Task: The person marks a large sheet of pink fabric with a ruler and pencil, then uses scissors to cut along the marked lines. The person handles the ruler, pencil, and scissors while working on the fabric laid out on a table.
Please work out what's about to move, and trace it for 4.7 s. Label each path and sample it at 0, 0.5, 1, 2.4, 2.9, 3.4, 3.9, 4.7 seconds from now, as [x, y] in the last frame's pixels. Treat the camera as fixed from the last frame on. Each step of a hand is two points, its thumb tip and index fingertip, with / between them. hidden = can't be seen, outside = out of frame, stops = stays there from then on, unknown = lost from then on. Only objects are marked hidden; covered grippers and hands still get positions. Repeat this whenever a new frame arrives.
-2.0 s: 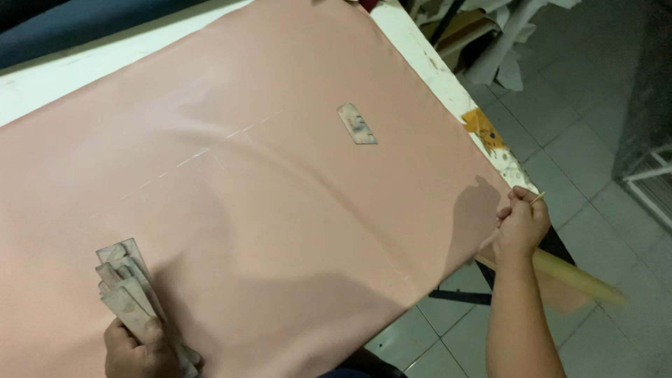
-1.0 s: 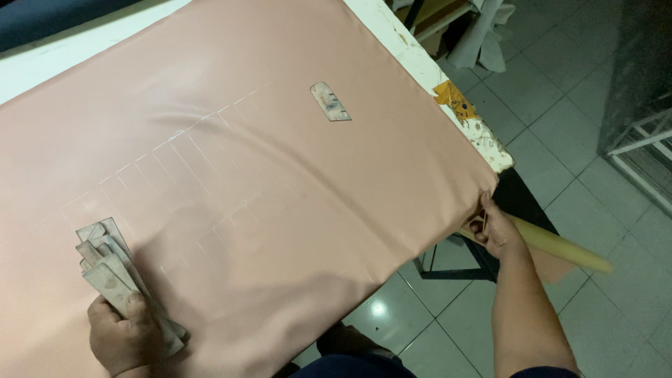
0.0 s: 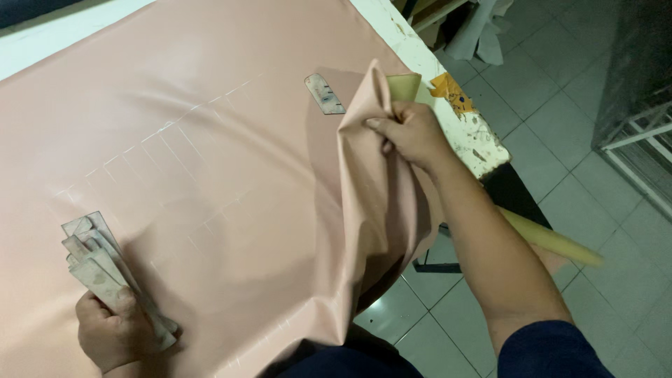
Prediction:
pink fabric sheet: [194, 184] [191, 183] [187, 177] [131, 246] stops
stack of cardboard pattern strips: [111, 278] [113, 280] [115, 279] [155, 270] outside outside outside outside
left hand: [124, 278]/[107, 286] [126, 282]/[107, 291] [127, 282]/[107, 288] [154, 260]/[151, 249] outside/[117, 339] outside/[154, 359] outside/[80, 377] outside
right hand: [370, 124]/[373, 127] [309, 156]/[335, 125] [309, 157]/[332, 128] [305, 246]/[311, 223] [238, 276]/[241, 262] [108, 358]/[77, 322] outside outside/[123, 354]

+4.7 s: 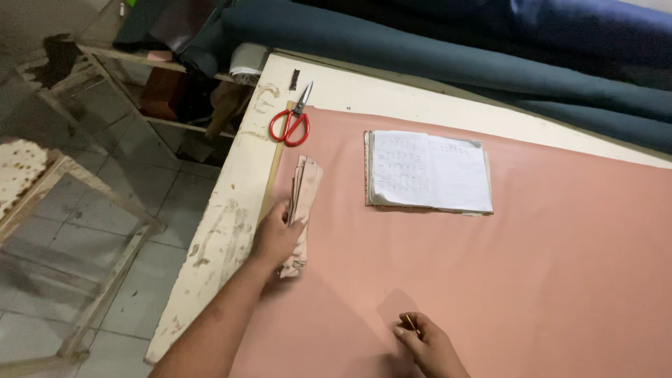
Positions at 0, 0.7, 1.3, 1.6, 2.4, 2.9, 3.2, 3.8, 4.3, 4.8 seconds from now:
pink fabric sheet: [472, 262] [472, 262] [472, 262] [472, 262] [472, 262] [472, 262] [472, 262] [472, 262] [472, 262] [486, 276]
yellow pencil: [412, 324] [439, 246] [433, 178] [437, 184] stops
stack of cardboard pattern strips: [300, 215] [341, 135] [341, 135] [341, 135] [341, 135] [341, 135] [341, 135] [341, 135] [341, 135] hidden
red-handled scissors: [294, 117] [294, 117] [296, 113] [291, 115] outside outside outside outside outside outside
left hand: [306, 218]/[294, 201] [319, 146]/[285, 110] [302, 150]/[273, 127] [290, 143]/[259, 123] outside/[456, 351] [505, 368]/[498, 323] [502, 375]/[499, 325] [445, 346]/[418, 314] outside/[520, 361] outside/[498, 356]
right hand: [392, 322]/[396, 312] [440, 277]/[439, 262] [429, 206]/[435, 199] [426, 230]/[436, 221] outside/[446, 364] outside outside outside outside outside

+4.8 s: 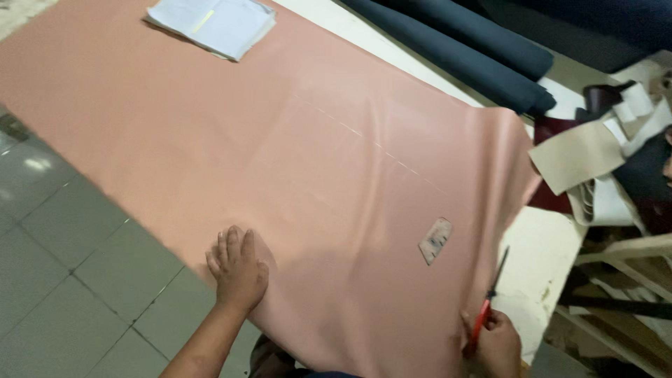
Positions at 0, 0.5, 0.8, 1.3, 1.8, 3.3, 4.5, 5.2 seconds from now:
pink fabric sheet: [278, 163] [305, 169] [323, 164] [337, 172] [348, 170] [359, 177] [344, 180] [348, 179]
red-handled scissors: [488, 300] [518, 264] [526, 199] [522, 231] [566, 290] [554, 272] [538, 263] [530, 251]
left hand: [262, 264]/[251, 229] [441, 310]/[450, 286] [483, 302]/[473, 254] [489, 289]/[483, 247] [490, 282]/[482, 256] [510, 292]/[518, 268] [515, 274]/[512, 266] [522, 281]/[521, 280]
right hand: [464, 313]/[480, 319] [497, 269]/[498, 278] [501, 203]/[507, 203] [526, 252]/[545, 243] [558, 303]/[568, 301] [556, 291]/[568, 291] [544, 277]/[550, 274] [536, 263]/[539, 268]

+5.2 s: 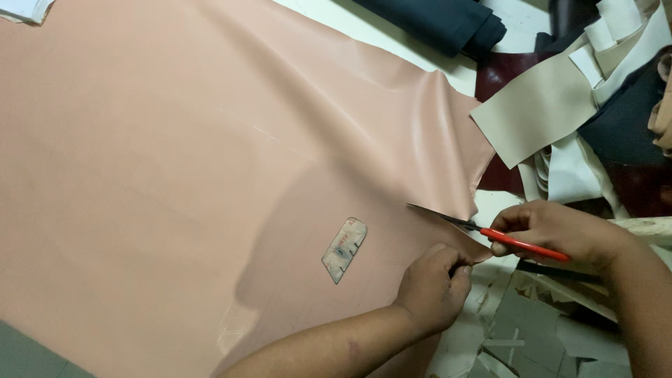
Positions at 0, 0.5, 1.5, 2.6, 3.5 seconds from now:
pink fabric sheet: [215, 184] [209, 180] [200, 180] [191, 176] [180, 169]
red-handled scissors: [481, 229] [457, 220] [440, 212] [390, 191] [366, 182]
left hand: [466, 271]/[467, 269] [472, 275]/[486, 265] [477, 291]/[482, 284] [466, 318]/[476, 313] [457, 330]/[462, 322]
right hand: [485, 246]/[492, 246] [459, 239]/[464, 231] [447, 228]/[453, 229] [392, 208]/[403, 207] [364, 199]/[381, 198]

